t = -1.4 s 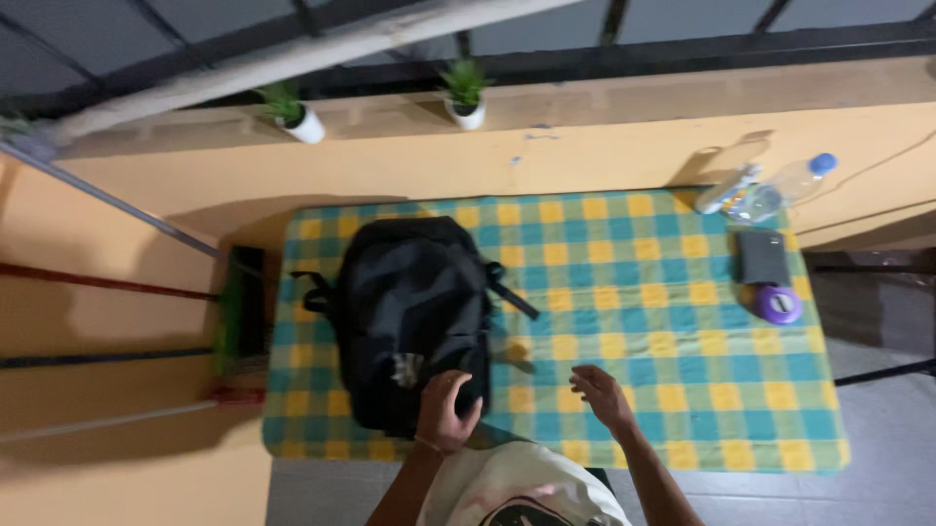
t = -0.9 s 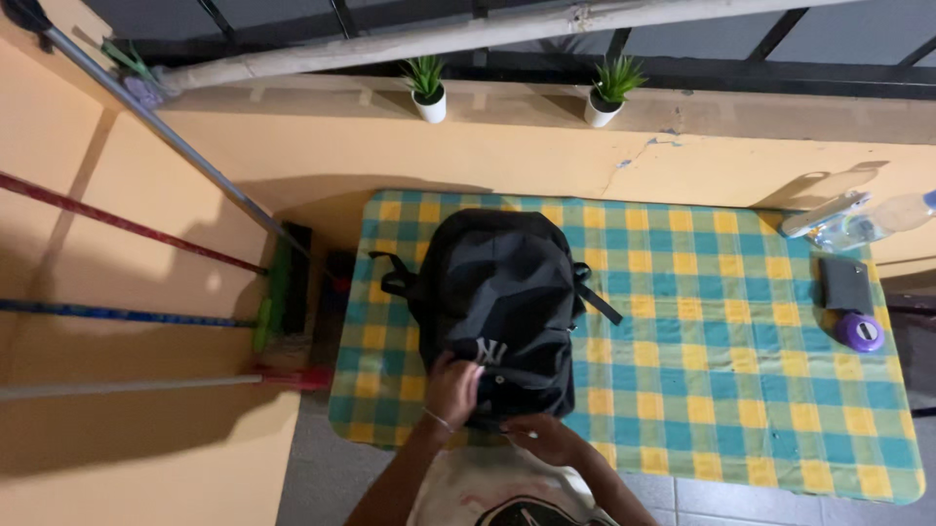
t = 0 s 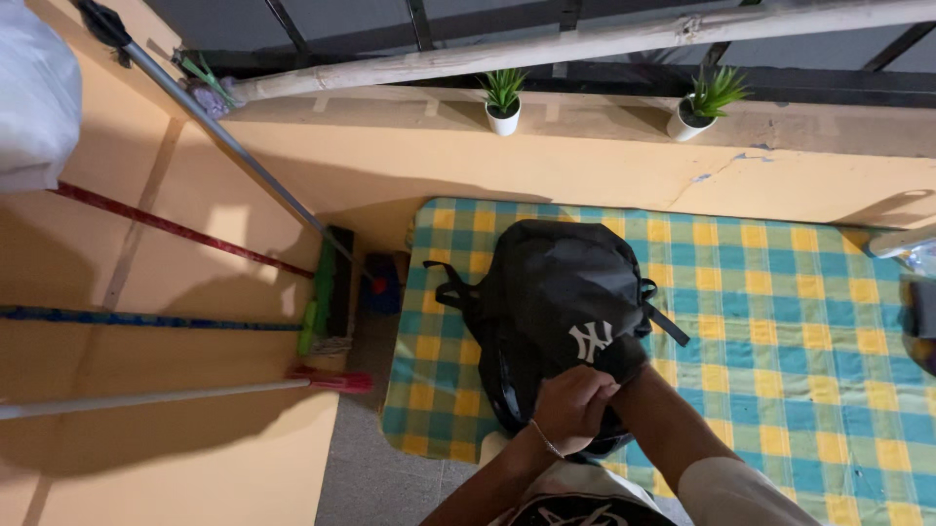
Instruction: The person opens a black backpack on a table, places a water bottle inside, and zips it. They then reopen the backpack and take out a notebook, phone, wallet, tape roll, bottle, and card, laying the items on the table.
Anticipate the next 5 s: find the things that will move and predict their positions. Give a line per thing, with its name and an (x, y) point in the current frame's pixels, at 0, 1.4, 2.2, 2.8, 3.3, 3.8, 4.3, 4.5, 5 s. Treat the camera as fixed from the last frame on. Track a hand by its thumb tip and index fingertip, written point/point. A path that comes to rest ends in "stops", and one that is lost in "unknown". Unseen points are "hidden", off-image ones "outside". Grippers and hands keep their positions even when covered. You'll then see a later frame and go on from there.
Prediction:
coiled grey cable: hidden hidden hidden hidden (631, 462) (797, 449) (922, 464) outside outside
left hand: (613, 386)/(610, 386) (613, 389)/(611, 388) (607, 394)/(603, 394) (573, 376)/(570, 378) (599, 427)/(579, 423) (784, 479)/(775, 436) (932, 497)/(914, 465) outside outside
right hand: (549, 289)/(548, 279) (561, 258)/(561, 245) (566, 295)/(566, 280) (568, 415)/(563, 395) (646, 478)/(638, 458) (806, 461)/(802, 437) (915, 487)/(922, 460) outside outside

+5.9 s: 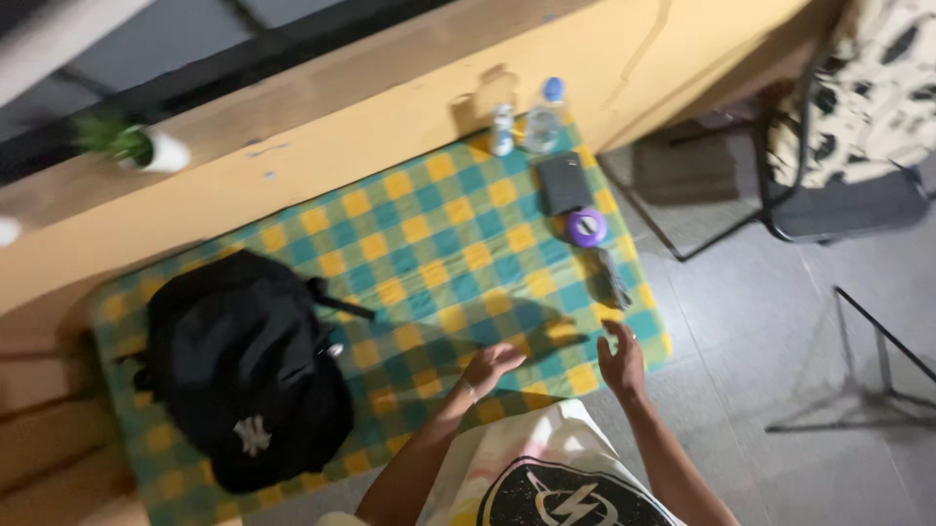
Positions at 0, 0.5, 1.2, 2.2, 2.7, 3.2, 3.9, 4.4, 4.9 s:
black backpack: (249, 370) (249, 370) (246, 367) (196, 389) (229, 372) (231, 373) (233, 376) (206, 391) (225, 376)
left hand: (528, 354)/(526, 349) (421, 400)/(420, 393) (313, 457)/(290, 427) (216, 464)/(200, 441) (252, 435)/(239, 418) (234, 418)/(223, 407) (253, 456)/(211, 421) (184, 404)/(179, 398) (154, 388)/(157, 379)
right hand: (601, 336)/(603, 318) (474, 349)/(474, 339) (323, 402)/(334, 407) (204, 332)/(205, 308) (265, 363)/(274, 329) (328, 456)/(317, 422) (293, 462)/(274, 448) (260, 448)/(244, 414) (267, 357)/(257, 326)

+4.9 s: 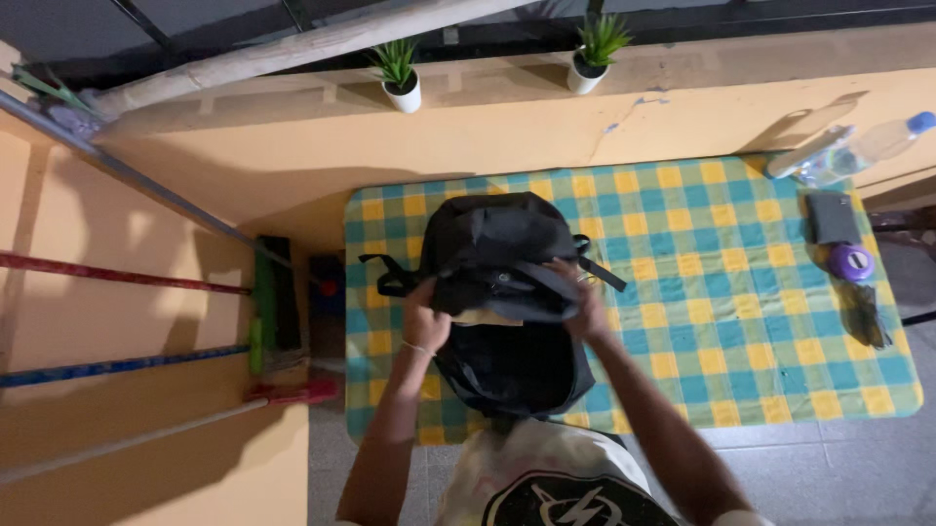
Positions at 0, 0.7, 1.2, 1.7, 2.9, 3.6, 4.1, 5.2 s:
left hand: (448, 289)/(450, 282) (451, 230)/(436, 233) (452, 236)/(436, 234) (453, 298)/(454, 280) (462, 296)/(459, 277) (457, 291)/(455, 291) (454, 291)/(449, 291) (481, 292)/(464, 279)
right hand: (545, 295)/(547, 263) (540, 224)/(544, 233) (540, 233)/(555, 235) (481, 300)/(483, 293) (462, 298)/(469, 289) (473, 299)/(479, 294) (491, 295)/(495, 284) (521, 309)/(521, 289)

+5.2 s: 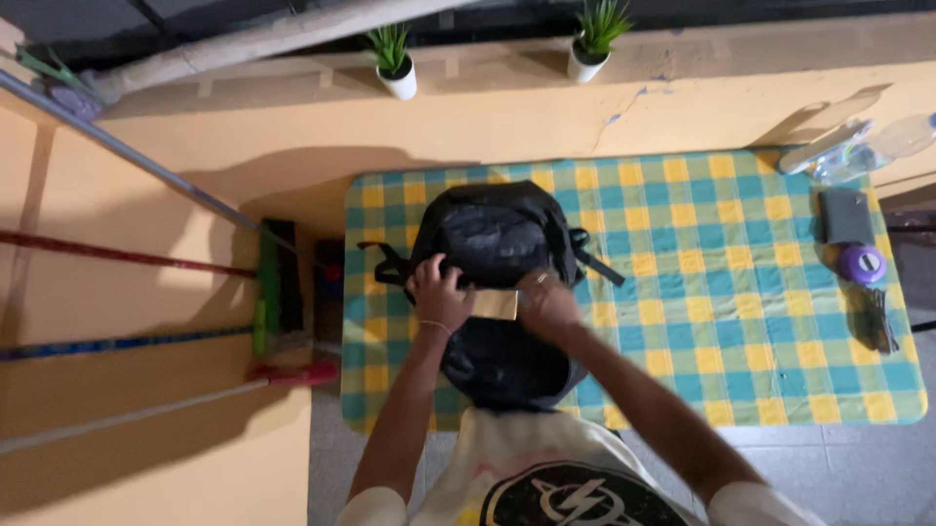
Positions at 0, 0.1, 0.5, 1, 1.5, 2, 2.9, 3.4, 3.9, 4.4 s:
white charger plug: hidden hidden hidden hidden hidden (493, 275) (517, 304) (575, 380) (676, 365) (781, 357)
left hand: (476, 281)/(460, 267) (490, 278)/(474, 255) (486, 245)/(486, 235) (491, 259)/(486, 236) (476, 255)/(481, 224) (477, 269)/(480, 274) (477, 305)/(470, 294) (558, 367)/(567, 361) (653, 367)/(645, 357) (760, 362)/(752, 345)
right hand: (516, 299)/(517, 279) (501, 315)/(498, 287) (505, 318)/(502, 283) (503, 303)/(503, 283) (504, 283)/(501, 257) (501, 286)/(502, 261) (524, 320)/(533, 298) (595, 395)/(597, 367) (678, 379)/(678, 363) (784, 363)/(778, 356)

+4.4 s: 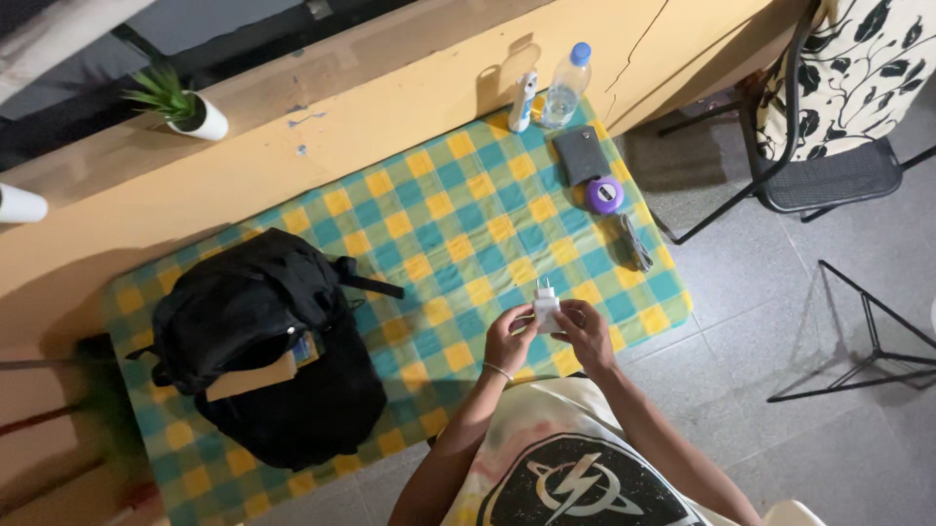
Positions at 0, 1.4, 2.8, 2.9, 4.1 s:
white charger plug: (547, 311) (606, 252) (605, 242) stops
left hand: (538, 319)/(533, 304) (615, 269)/(605, 246) (411, 356)/(411, 352) (378, 372)/(380, 369) (258, 340)/(246, 332)
right hand: (558, 312)/(559, 304) (603, 273)/(608, 242) (486, 311)/(485, 303) (467, 318)/(467, 308) (233, 309)/(233, 296)

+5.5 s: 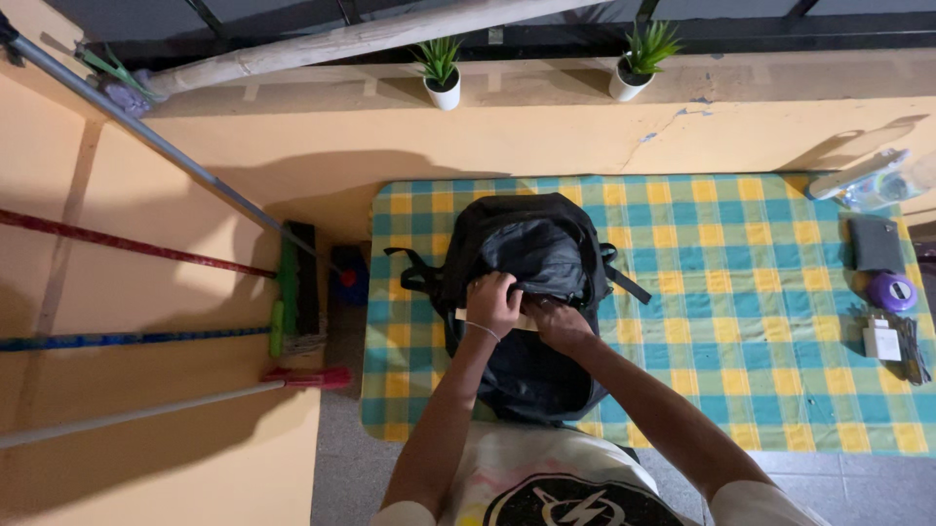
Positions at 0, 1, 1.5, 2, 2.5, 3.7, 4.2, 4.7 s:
small clear plastic case: hidden (590, 347) (667, 376) (783, 389) (859, 411) (890, 381) stops
left hand: (520, 287)/(514, 278) (571, 343)/(574, 331) (651, 365)/(645, 362) (753, 374)/(743, 376) (832, 394)/(814, 386) (857, 382)/(846, 387) (822, 396)/(815, 399) (641, 362)/(637, 366)
right hand: (532, 315)/(516, 301) (602, 359)/(591, 340) (671, 376)/(668, 361) (775, 394)/(769, 386) (845, 416)/(842, 408) (884, 390)/(894, 376) (868, 402)/(863, 394) (718, 364)/(710, 355)

